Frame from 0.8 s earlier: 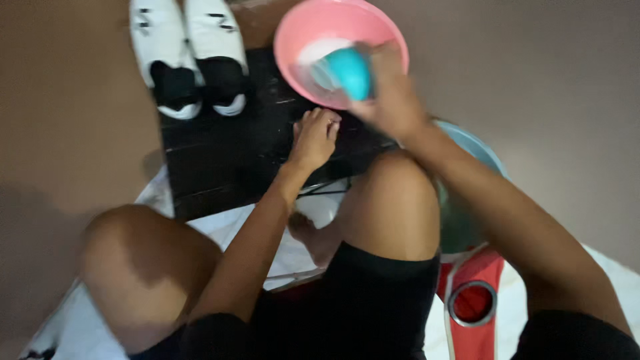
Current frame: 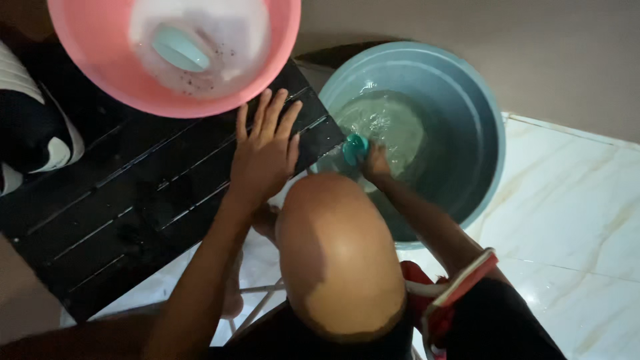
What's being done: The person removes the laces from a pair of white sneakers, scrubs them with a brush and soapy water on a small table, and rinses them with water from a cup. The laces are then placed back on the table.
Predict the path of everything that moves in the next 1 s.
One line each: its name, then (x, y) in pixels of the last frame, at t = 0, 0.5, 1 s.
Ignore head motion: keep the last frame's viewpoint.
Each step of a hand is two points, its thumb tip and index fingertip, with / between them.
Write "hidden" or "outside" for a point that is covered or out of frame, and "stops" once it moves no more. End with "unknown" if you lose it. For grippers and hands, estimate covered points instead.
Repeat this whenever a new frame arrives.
teal plastic cup: (355, 149) (366, 122) (327, 76)
left hand: (296, 134)/(298, 101) (296, 131)/(301, 94) (225, 76)/(269, 70)
right hand: (358, 156)/(369, 142) (375, 133)/(370, 137) (344, 90)/(332, 67)

